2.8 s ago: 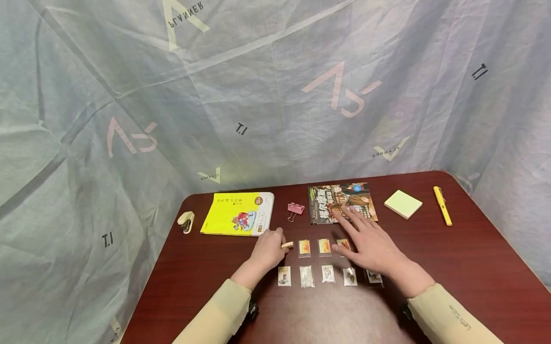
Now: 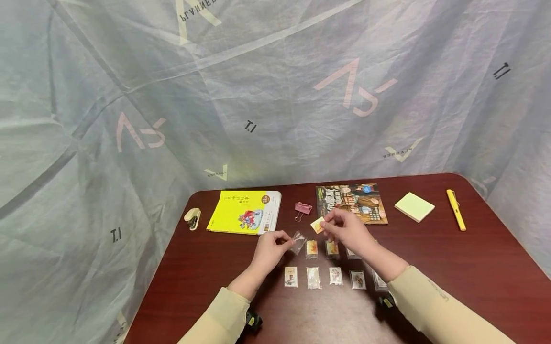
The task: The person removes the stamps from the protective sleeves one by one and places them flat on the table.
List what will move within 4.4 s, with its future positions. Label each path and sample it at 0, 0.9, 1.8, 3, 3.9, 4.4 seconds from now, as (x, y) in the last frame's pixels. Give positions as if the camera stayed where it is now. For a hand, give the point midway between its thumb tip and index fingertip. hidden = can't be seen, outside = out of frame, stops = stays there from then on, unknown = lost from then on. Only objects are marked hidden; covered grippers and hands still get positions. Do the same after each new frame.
yellow-orange stamp: (318, 226) (287, 235) stops
yellow-orange stamp: (312, 247) (312, 247) (312, 247) (332, 243) stops
clear plastic sleeve: (297, 243) (288, 253) hidden hidden hidden hidden
clear plastic sleeve: (312, 250) (312, 250) (312, 250) (331, 245) stops
left hand: (297, 243) (287, 254) (308, 248) (329, 238) stops
right hand: (325, 225) (296, 229) (320, 225) (339, 236) (341, 241) (341, 241)

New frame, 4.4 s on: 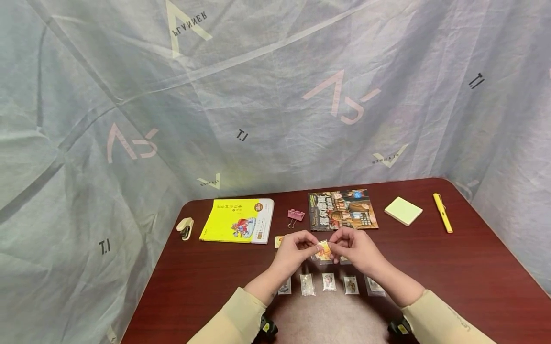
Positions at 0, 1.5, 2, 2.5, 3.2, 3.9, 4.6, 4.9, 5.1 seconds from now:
yellow-orange stamp: (323, 250) (318, 235) (306, 239) stops
clear plastic sleeve: (322, 252) (307, 255) (304, 260) (304, 261) hidden hidden (306, 266) hidden hidden
left hand: (323, 247) (307, 256) (304, 262) (302, 261) (322, 256) (326, 255) (329, 247) stops
right hand: (333, 246) (323, 234) (312, 240) (308, 240) (331, 247) (333, 250) (338, 239) (339, 243) (341, 246)

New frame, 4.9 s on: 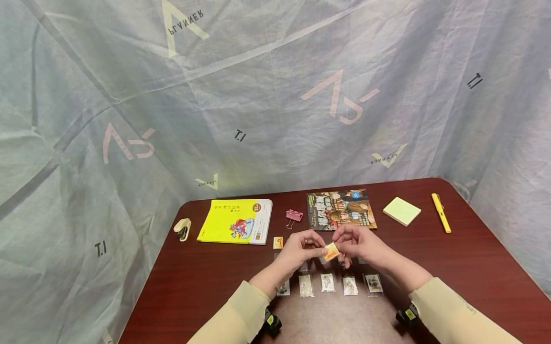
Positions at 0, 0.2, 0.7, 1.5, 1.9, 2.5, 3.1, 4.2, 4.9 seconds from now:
yellow-orange stamp: (331, 251) (329, 252) (327, 249) (329, 243) (331, 234) (324, 243) stops
left hand: (328, 248) (328, 248) (326, 246) (323, 249) (319, 253) (318, 260) (320, 259) (346, 254) (345, 254)
right hand: (338, 244) (340, 247) (336, 245) (336, 241) (336, 232) (330, 241) (331, 235) (351, 249) (350, 248)

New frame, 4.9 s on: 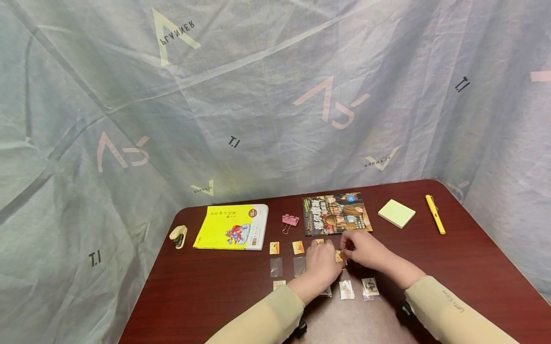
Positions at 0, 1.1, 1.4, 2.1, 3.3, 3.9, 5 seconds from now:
yellow-orange stamp: (340, 256) (342, 252) (339, 251) (338, 252) (340, 253) (342, 248) (338, 244)
right hand: (346, 251) (351, 247) (349, 248) (349, 248) (349, 249) (349, 247) (343, 238)

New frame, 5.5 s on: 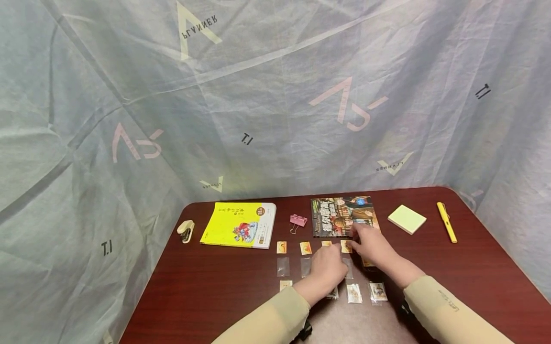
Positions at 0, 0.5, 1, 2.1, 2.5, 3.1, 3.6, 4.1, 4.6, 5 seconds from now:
yellow-orange stamp: hidden (366, 257) (371, 257) (369, 254) (364, 245) (365, 251) (370, 254) (371, 257) (374, 248) (379, 239)
clear plastic sleeve: hidden (367, 260) (371, 259) (368, 258) (363, 249) (364, 254) (368, 257) stops
left hand: (344, 262) (365, 256) (372, 257) (370, 251) (367, 247) (369, 249) (373, 252) (374, 255) (369, 253) (368, 261)
right hand: (353, 240) (371, 252) (376, 258) (375, 249) (373, 243) (375, 244) (380, 250) (380, 256) (380, 247) (383, 238)

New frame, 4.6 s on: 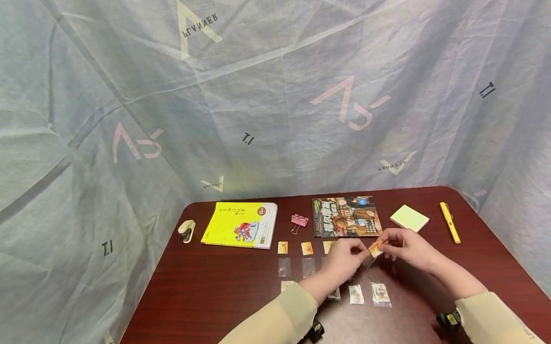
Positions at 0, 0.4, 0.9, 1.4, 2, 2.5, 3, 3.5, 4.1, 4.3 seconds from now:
left hand: (372, 253) (370, 262) (365, 267) (366, 265) (353, 264) (295, 277) (287, 292) (286, 298) stops
right hand: (382, 247) (385, 238) (380, 241) (376, 243) (363, 242) (312, 273) (297, 287) stops

